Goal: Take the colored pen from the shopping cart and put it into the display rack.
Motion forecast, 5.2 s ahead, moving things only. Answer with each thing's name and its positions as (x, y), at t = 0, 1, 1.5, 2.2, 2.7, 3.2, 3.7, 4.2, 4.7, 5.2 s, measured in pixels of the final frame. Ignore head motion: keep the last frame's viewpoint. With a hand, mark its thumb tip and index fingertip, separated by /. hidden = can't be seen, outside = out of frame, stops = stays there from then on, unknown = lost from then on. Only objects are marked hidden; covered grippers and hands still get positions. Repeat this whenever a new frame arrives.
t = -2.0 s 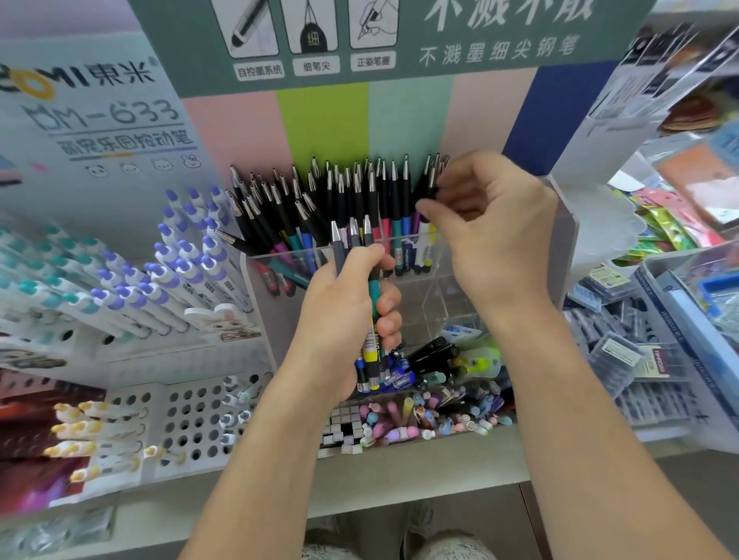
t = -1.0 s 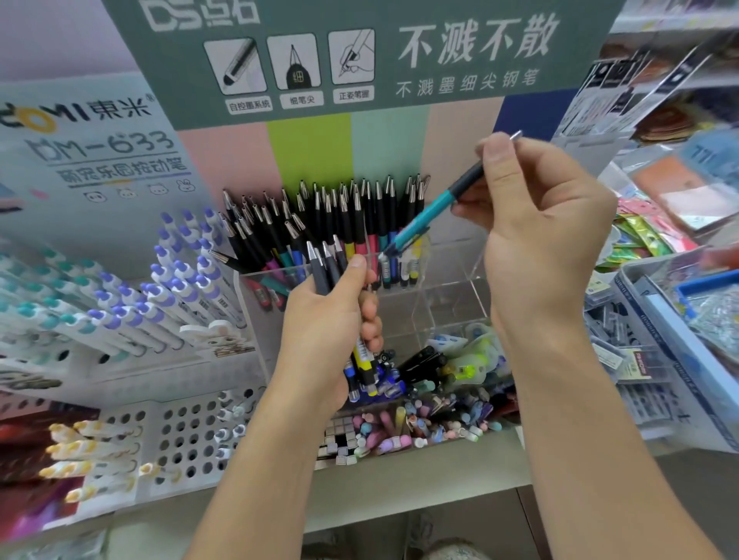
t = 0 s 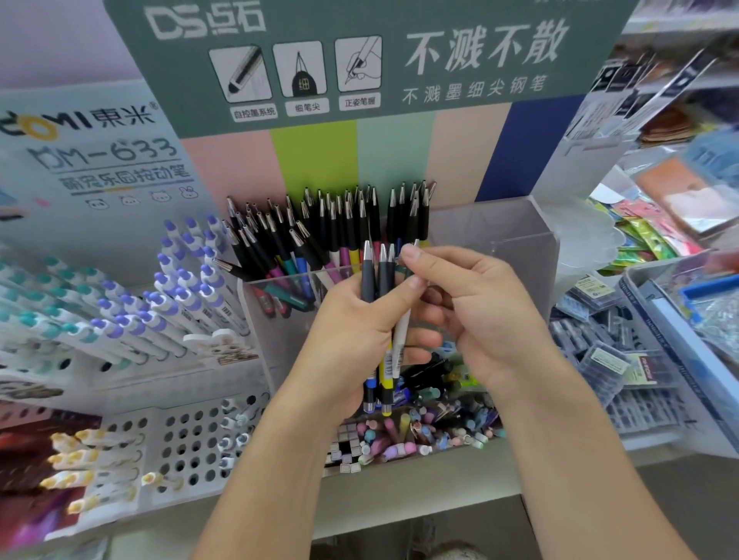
small bunch of colored pens: (379, 329) (355, 337) (369, 341) (339, 344) (346, 346) (370, 342) (331, 333) (341, 332) (353, 331) (376, 326)
white pen with black grip: (403, 318) (398, 246) (407, 256) (407, 256) (407, 256) (407, 256) (407, 256) (407, 256) (378, 256) (380, 255)
blue pen with black grip: hidden (367, 322) (391, 329) (407, 200) (386, 244) (385, 244) (385, 244) (385, 244) hidden hidden
yellow pen with black grip: (386, 341) (364, 340) (377, 357) (353, 359) (352, 341) (392, 339) (477, 197) (459, 194) (390, 251) hidden
blue pen with black grip: hidden hidden hidden hidden (346, 350) (367, 346) (336, 340) (342, 328) (353, 320) (396, 318)
left hand: (420, 273)/(431, 289) (366, 275)/(391, 273) (401, 285)/(421, 294) (348, 277)/(368, 303) (352, 289)/(367, 299) (414, 290)/(426, 320) (343, 252)/(365, 293) (330, 259)/(350, 295) (343, 252)/(371, 284) (408, 270)/(415, 285)
right hand: (404, 254)/(402, 267) (395, 237)/(414, 194) (399, 271)/(396, 280) (444, 154)/(437, 158) (396, 205)/(388, 189) (394, 269)/(385, 294) (526, 148)/(510, 152) (491, 139)/(472, 150) (384, 215)/(385, 211) (403, 265)/(400, 274)

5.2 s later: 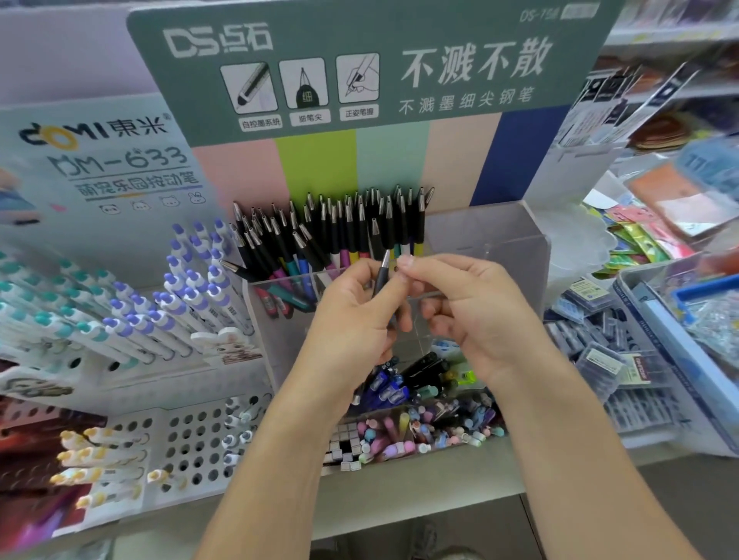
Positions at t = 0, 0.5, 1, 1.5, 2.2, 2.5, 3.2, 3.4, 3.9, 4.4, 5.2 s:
blue pen with black grip: (394, 318) (457, 200) (396, 254) (392, 252) (392, 252) (392, 252) hidden hidden hidden hidden hidden
white pen with black grip: (372, 318) (358, 327) (346, 306) (390, 302) (405, 250) (415, 259) hidden hidden hidden hidden hidden
left hand: (405, 270)/(411, 284) (347, 269)/(368, 296) (349, 267)/(375, 265) (393, 276)/(414, 299) (346, 279)/(374, 290) (390, 268)/(414, 280) outside outside outside outside outside
right hand: (400, 265)/(397, 274) (518, 147)/(506, 160) (396, 215)/(393, 204) (407, 253)/(396, 258) (404, 216)/(400, 208) (435, 230)/(449, 202) outside outside outside outside outside

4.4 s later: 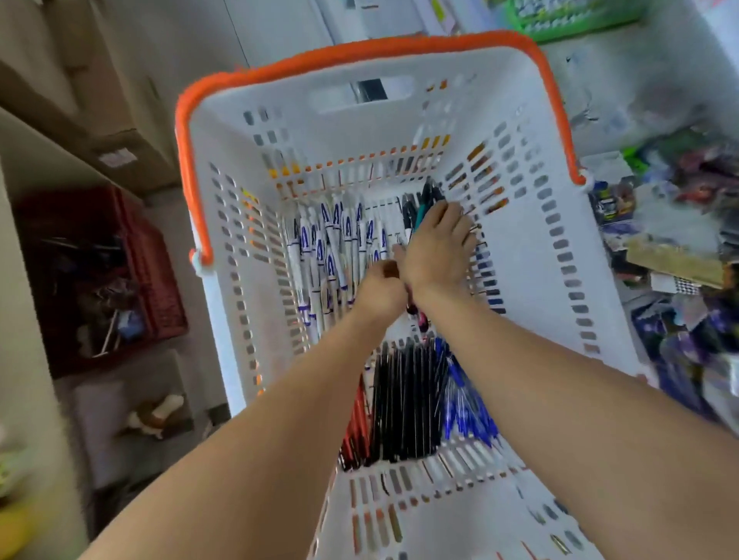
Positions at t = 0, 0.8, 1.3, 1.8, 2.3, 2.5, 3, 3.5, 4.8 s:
large bunch of colored pens: (421, 237) (419, 241) (423, 247) (434, 252) (449, 236) (443, 302) (440, 393) (407, 406) (399, 441)
teal pen with black grip: (421, 211) (388, 216) (396, 218) (373, 237) (383, 260) (387, 322) (393, 424) (383, 427) hidden
left hand: (397, 282)/(407, 277) (369, 230)/(359, 217) (384, 238)/(380, 242) (382, 248)/(378, 255) (394, 277)/(382, 269) (398, 344)/(389, 338) (400, 463)/(399, 436) (369, 481)/(375, 443) (437, 444)/(422, 409)
right hand: (410, 242)/(448, 205) (398, 249)/(453, 218) (418, 270)/(446, 232) (424, 265)/(449, 222) (417, 240)/(438, 209) (415, 313)/(425, 283) (408, 406)/(426, 375) (379, 445)/(387, 415) (387, 509)/(407, 379)

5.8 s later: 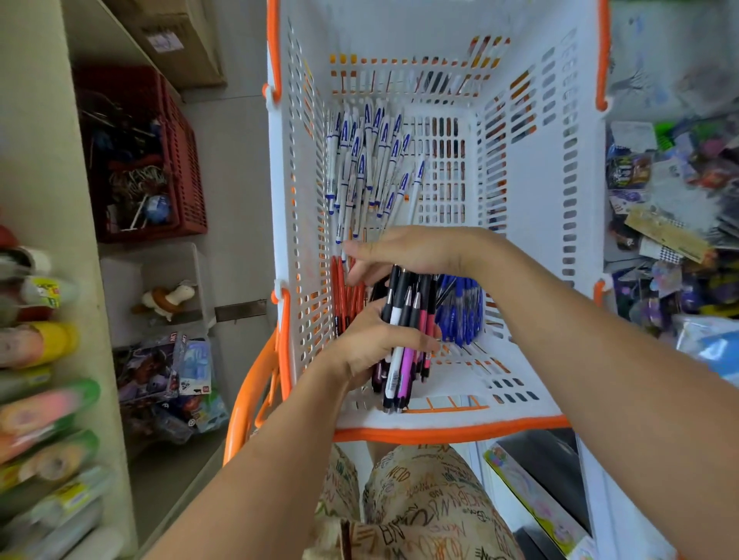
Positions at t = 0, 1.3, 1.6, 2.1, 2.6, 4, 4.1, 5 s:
large bunch of colored pens: (404, 333) (253, 385) outside hidden hidden hidden hidden hidden
purple pen with black grip: (408, 352) (263, 385) outside hidden hidden hidden hidden hidden
left hand: (436, 354)/(433, 330) (281, 349)/(294, 349) outside unknown
right hand: (340, 243)/(348, 289) (229, 319)/(209, 327) outside unknown

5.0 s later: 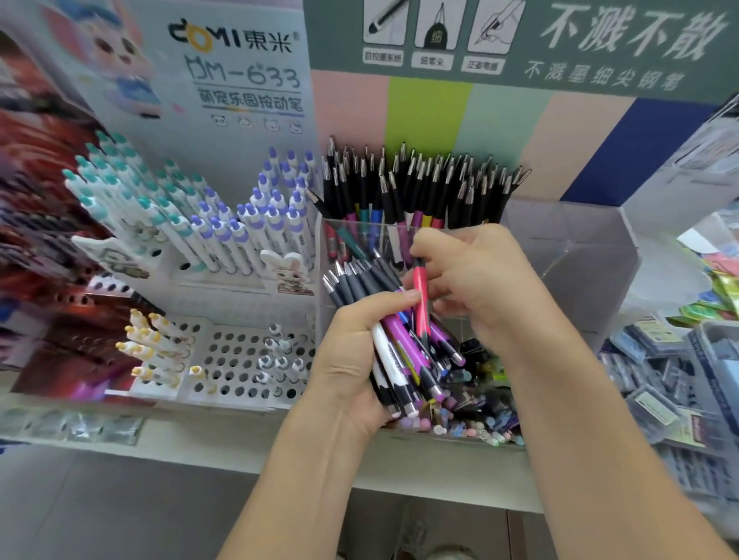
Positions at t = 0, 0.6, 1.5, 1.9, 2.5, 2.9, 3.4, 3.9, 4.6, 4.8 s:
large bunch of colored pens: (390, 333) (368, 314) (376, 316) (373, 329) (349, 320) (345, 324) (380, 337) (359, 327) (333, 329) (328, 324)
pink pen with black grip: (420, 289) (424, 181) (422, 222) (422, 222) hidden hidden hidden hidden hidden hidden
purple pen with black grip: (427, 323) (391, 298) (399, 299) (414, 297) (375, 163) hidden hidden hidden hidden hidden
purple pen with black grip: (396, 330) (372, 316) (378, 317) (386, 325) (361, 317) (357, 321) (402, 338) (418, 262) (362, 205) hidden
left hand: (429, 301)/(438, 299) (397, 291)/(398, 270) (405, 302)/(422, 287) (416, 313)/(422, 299) (385, 291)/(377, 278) (381, 295)/(376, 276) (432, 314)/(427, 313) (403, 280)/(405, 284) (375, 290)/(364, 273) (369, 282)/(360, 274)
right hand: (415, 244)/(415, 273) (430, 148)/(433, 153) (388, 301)/(390, 288) (399, 299)/(406, 296) (366, 170)/(372, 184) (355, 154)/(366, 148) (356, 280)/(374, 297) (421, 207)/(411, 217) (352, 160)/(353, 135) (335, 179)/(366, 177)

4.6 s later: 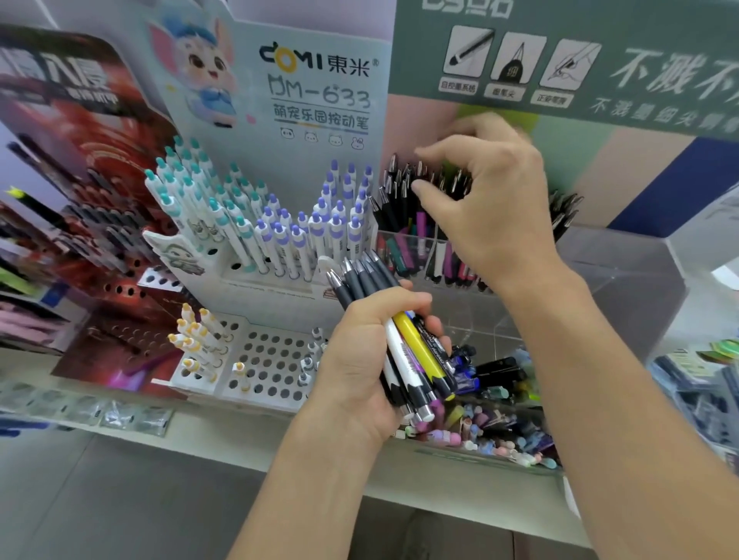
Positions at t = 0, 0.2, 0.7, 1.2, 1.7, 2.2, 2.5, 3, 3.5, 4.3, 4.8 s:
large bunch of colored pens: (393, 335) (388, 330) (404, 331) (560, 363) (556, 344) (567, 346) (581, 354) (544, 348) (554, 346) (567, 340) (577, 346)
white pen with black grip: hidden hidden hidden (595, 340) (639, 222) (589, 263) (589, 263) (589, 263) (589, 263) (576, 258) (593, 258)
blue pen with black grip: hidden hidden hidden (600, 370) (591, 340) (604, 348) (613, 333) (666, 203) (573, 246) (598, 256) (619, 263)
pink pen with black grip: hidden hidden hidden hidden hidden hidden hidden (567, 351) (577, 346) (592, 342) (604, 349)
left hand: (437, 301)/(424, 284) (432, 292)/(421, 285) (450, 300)/(443, 297) (623, 364)/(639, 361) (600, 330)/(599, 315) (616, 337)/(611, 320) (634, 348)/(651, 349) (588, 337)/(593, 328) (587, 331)/(622, 337) (604, 329)/(641, 334) (618, 336)/(650, 341)
right hand: (418, 178)/(420, 154) (400, 194)/(428, 194) (403, 207)/(394, 199) (581, 296)/(575, 321) (651, 201)/(655, 191) (648, 230)/(646, 239) (593, 289)/(589, 307) (674, 188)/(669, 182) (570, 224)/(575, 239) (561, 247)/(561, 240) (640, 234)/(631, 259)

